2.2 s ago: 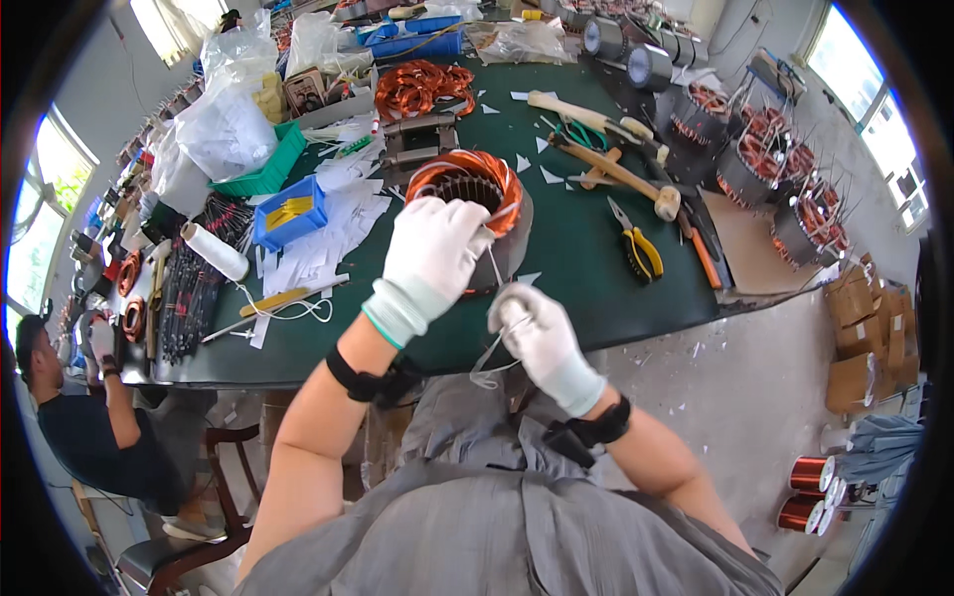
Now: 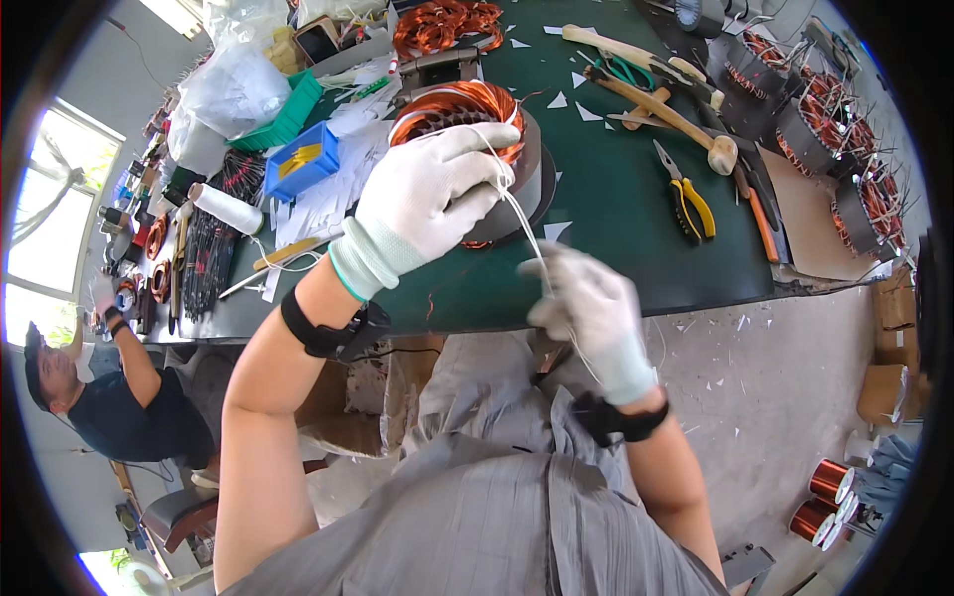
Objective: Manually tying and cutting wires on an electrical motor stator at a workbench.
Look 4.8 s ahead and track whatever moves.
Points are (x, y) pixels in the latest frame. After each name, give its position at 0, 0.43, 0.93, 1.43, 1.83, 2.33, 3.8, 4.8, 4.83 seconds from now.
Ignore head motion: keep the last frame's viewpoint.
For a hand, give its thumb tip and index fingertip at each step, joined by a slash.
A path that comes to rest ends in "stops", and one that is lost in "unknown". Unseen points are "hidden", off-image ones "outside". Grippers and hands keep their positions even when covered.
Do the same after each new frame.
white lacing string: (534, 246) (612, 333) (583, 433) (604, 449) (500, 321) (485, 207) (577, 263) (459, 198) (462, 202)
thin metal lacing needle: hidden hidden hidden (717, 401) (692, 355) (541, 164) hidden hidden hidden
left hand: (484, 187)/(498, 180) (467, 198)/(489, 189) (495, 366)/(509, 347) (556, 433)/(584, 422) (395, 350)/(441, 349) (447, 164)/(455, 154) (452, 194)/(440, 172) (448, 155)/(467, 145) (445, 156)/(462, 150)
right hand: (627, 308)/(609, 297) (737, 485)/(730, 494) (825, 552)/(828, 542) (882, 462)/(879, 453) (642, 323)/(624, 333) (516, 219)/(497, 211) (754, 324)/(734, 328) (490, 206)/(498, 229) (494, 202)/(506, 217)

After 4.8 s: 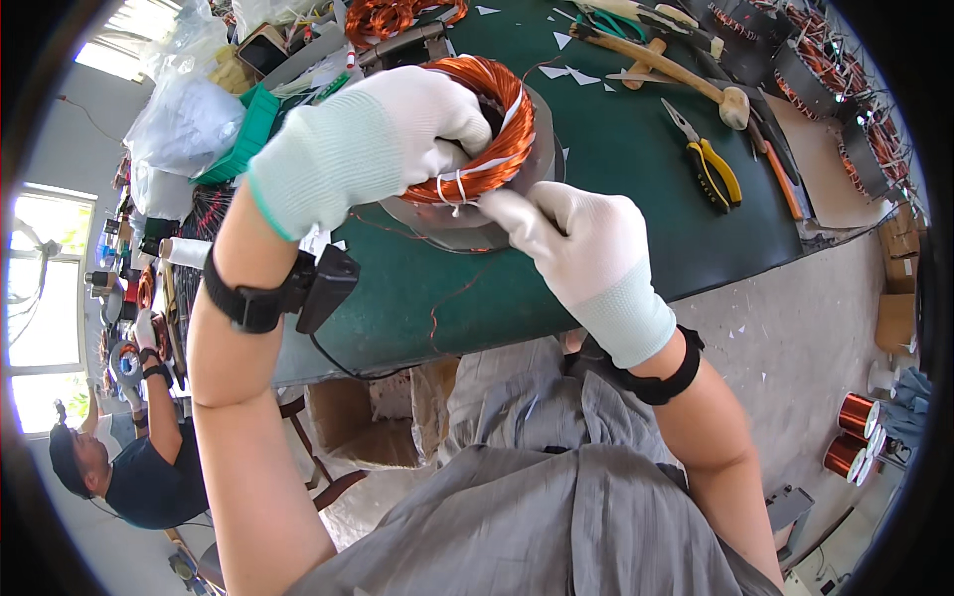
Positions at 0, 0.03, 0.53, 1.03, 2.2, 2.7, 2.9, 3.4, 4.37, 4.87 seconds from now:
motor stator with copper windings: (470, 149) (469, 149) (462, 150) (463, 148) (474, 148) (466, 155) (436, 157) (436, 157) (436, 157) (458, 161)
white lacing string: (470, 201) (474, 205) (493, 212) (504, 210) (661, 274) (651, 341) (625, 331) (668, 331) (605, 191) (544, 266)
left hand: (447, 151)/(467, 135) (443, 153)/(462, 142) (450, 120)/(461, 105) (437, 151)/(443, 135) (532, 188)/(544, 171) (480, 174)/(503, 153) (546, 317)/(581, 301) (616, 381)/(633, 357) (523, 408)/(555, 386) (443, 218)/(459, 159)
right hand: (509, 207)/(520, 229) (512, 202)/(526, 214) (523, 222)/(512, 271) (542, 242)/(550, 258) (875, 471)/(883, 447) (870, 384)/(872, 361) (893, 390)/(884, 392) unknown

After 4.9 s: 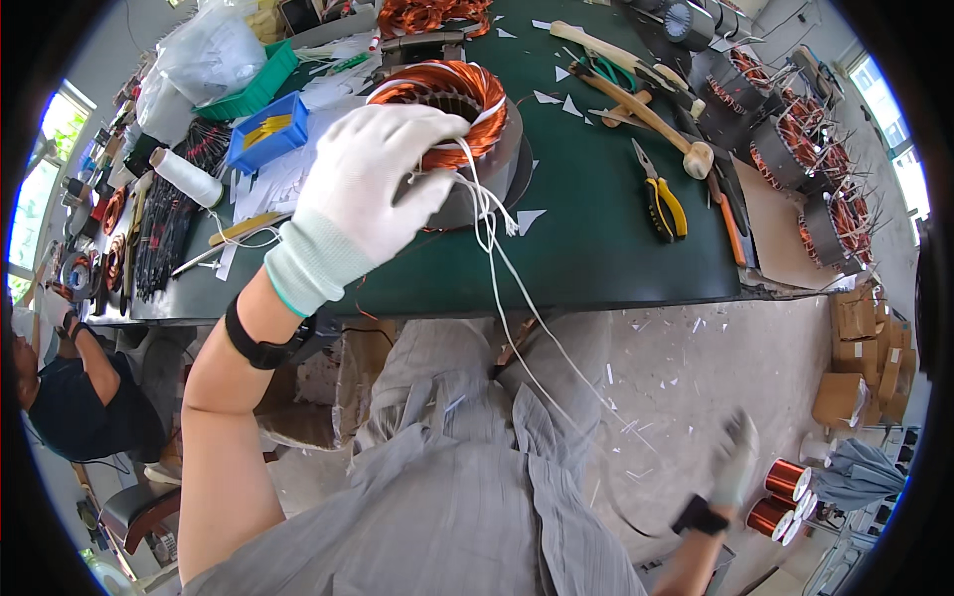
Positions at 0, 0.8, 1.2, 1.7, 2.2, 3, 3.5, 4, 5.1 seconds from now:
white lacing string: (499, 261) (496, 212) (501, 185) (487, 236) (552, 261) (449, 184) (591, 257) (545, 283) (592, 311)
thin metal lacing needle: hidden hidden (592, 153) hidden hidden (456, 196) hidden hidden hidden
left hand: (427, 172)/(455, 126) (504, 286)/(525, 275) (455, 186)/(478, 149) (474, 167)/(453, 155) (428, 173)/(422, 146) (427, 129)/(452, 120) (445, 166)/(460, 155) (472, 165)/(491, 151) (407, 141)/(404, 130)
right hand: (745, 435)/(746, 419) (649, 294)/(632, 277) (556, 181)/(504, 229) (517, 272)/(494, 288) (740, 339)/(721, 329) (458, 199)/(440, 226) (757, 469)/(756, 436) (752, 408)/(753, 387) (792, 525)/(797, 512)

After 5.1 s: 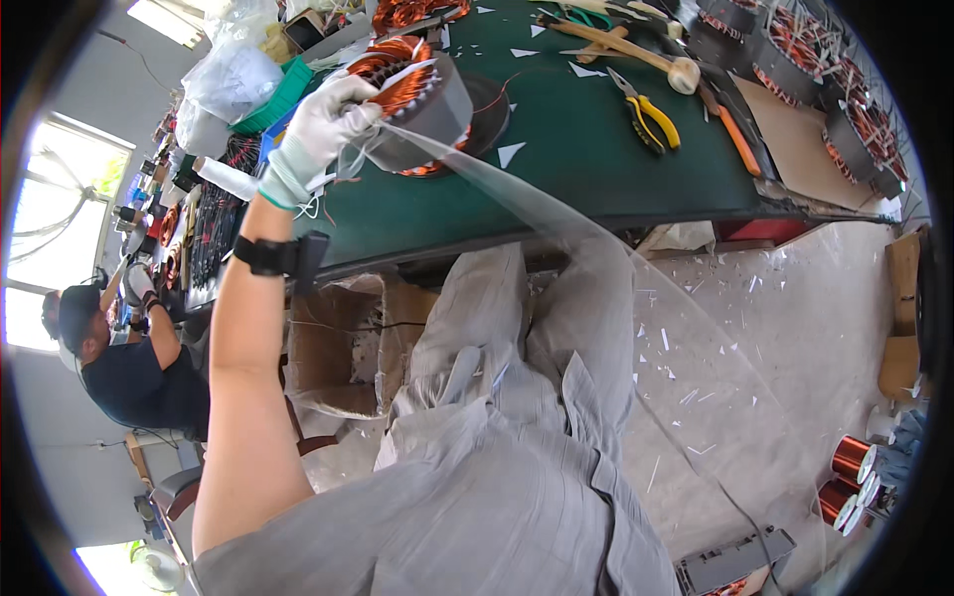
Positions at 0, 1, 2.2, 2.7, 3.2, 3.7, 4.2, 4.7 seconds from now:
white lacing string: (574, 226) (514, 270) (591, 375) (625, 310) (599, 297) (539, 221) (536, 331) (562, 364)
thin metal lacing needle: hidden (656, 179) hidden hidden (785, 288) (694, 273) hidden hidden
left hand: (378, 111)/(377, 104) (458, 203)/(483, 189) (413, 267)/(405, 269) (446, 272)/(440, 265) (484, 298)/(497, 283) (579, 294)/(582, 289) (400, 320)/(403, 302) (420, 317)/(418, 316)
right hand: (855, 493)/(861, 477) (655, 212)/(622, 211) unknown

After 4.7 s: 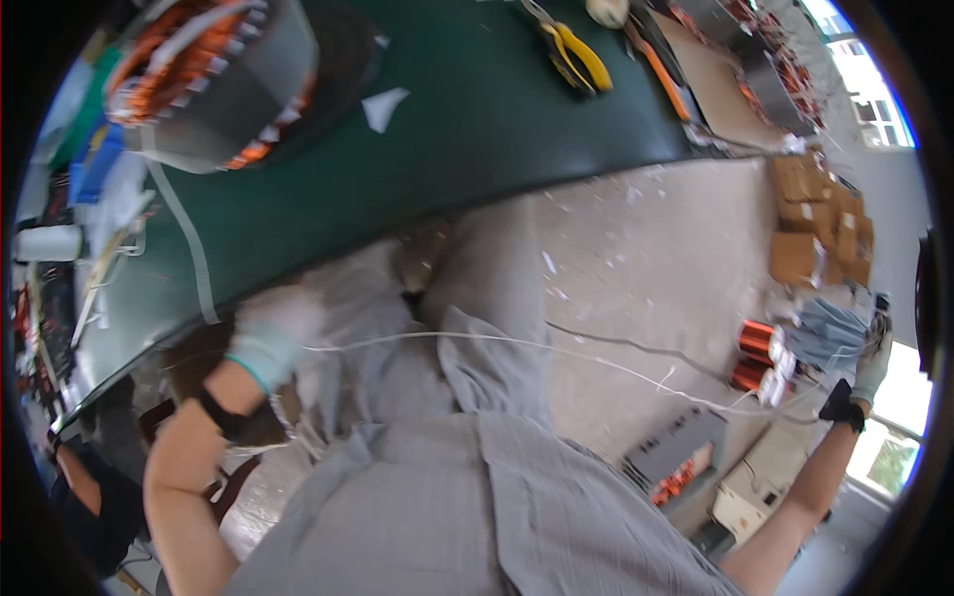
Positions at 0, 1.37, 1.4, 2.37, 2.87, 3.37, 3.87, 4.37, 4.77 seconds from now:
motor stator with copper windings: (212, 82) (286, 62) (287, 63) (248, 85) (218, 96) (227, 94) (226, 86) (229, 82) (228, 73)
white lacing string: (477, 337) (251, 153) (251, 153) (258, 132) (386, 159) (382, 241) (516, 175) (291, 161) (298, 160)
left hand: (307, 322)/(303, 320) (250, 112)/(224, 76) (254, 117)/(227, 81) (220, 64)/(243, 49) (234, 129)/(249, 96) (242, 124)/(252, 97) (241, 124)/(248, 104) (321, 280)/(341, 247) (250, 144)/(233, 96)
right hand: (887, 330)/(885, 314) (333, 16)/(322, 22) (336, 15)/(325, 20) (271, 126)/(271, 172) (626, 288)/(620, 256) (701, 303)/(695, 279) (733, 304)/(736, 290) (351, 184)/(331, 207) (268, 221)/(290, 237)

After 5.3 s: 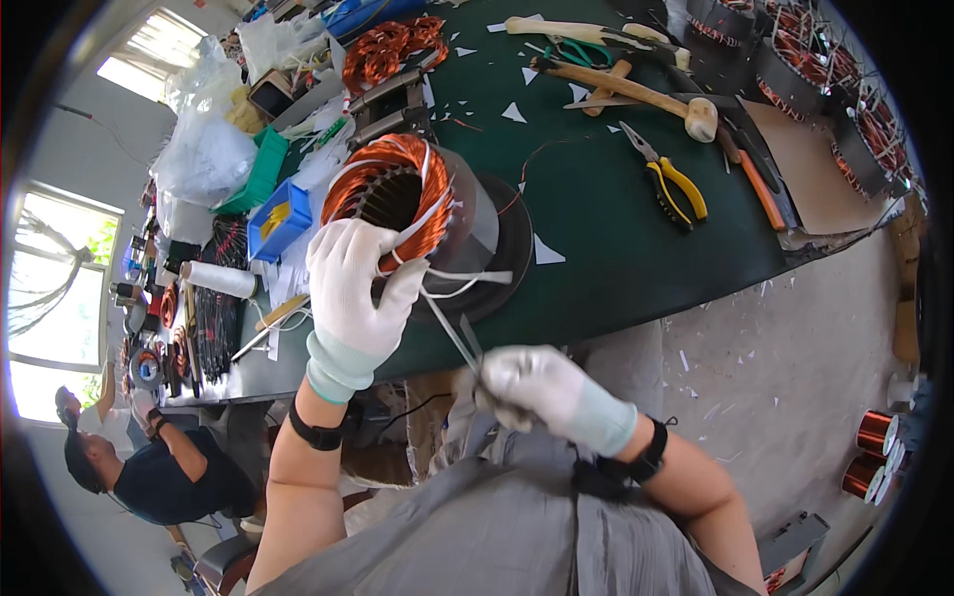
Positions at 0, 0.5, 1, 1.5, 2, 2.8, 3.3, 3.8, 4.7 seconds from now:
motor stator with copper windings: (410, 212) (394, 220) (401, 215) (403, 218) (403, 217) (406, 217) (400, 215) (401, 221) (382, 239)
white lacing string: (452, 320) (565, 298) (485, 366) (435, 330) (435, 330) (435, 330) (435, 330) (445, 282) (473, 241)
yellow-handled needle-nose pliers: (665, 176) (665, 176) (665, 176) (663, 141) (550, 276) (515, 243) (563, 137) stops
left hand: (427, 263)/(392, 251) (409, 281)/(378, 260) (401, 289)/(392, 242) (397, 285)/(405, 266) (401, 288)/(408, 273) (401, 282)/(417, 267) (408, 271)/(419, 231) (365, 231)/(390, 194) (268, 220)/(290, 190)
right hand: (504, 365)/(483, 379) (763, 318)/(744, 310) (762, 257)/(744, 228) (667, 137)/(646, 140) (544, 312)/(546, 298) (528, 291)/(537, 316) (633, 229)/(610, 212) (480, 314)/(464, 330) (508, 351)/(457, 292)

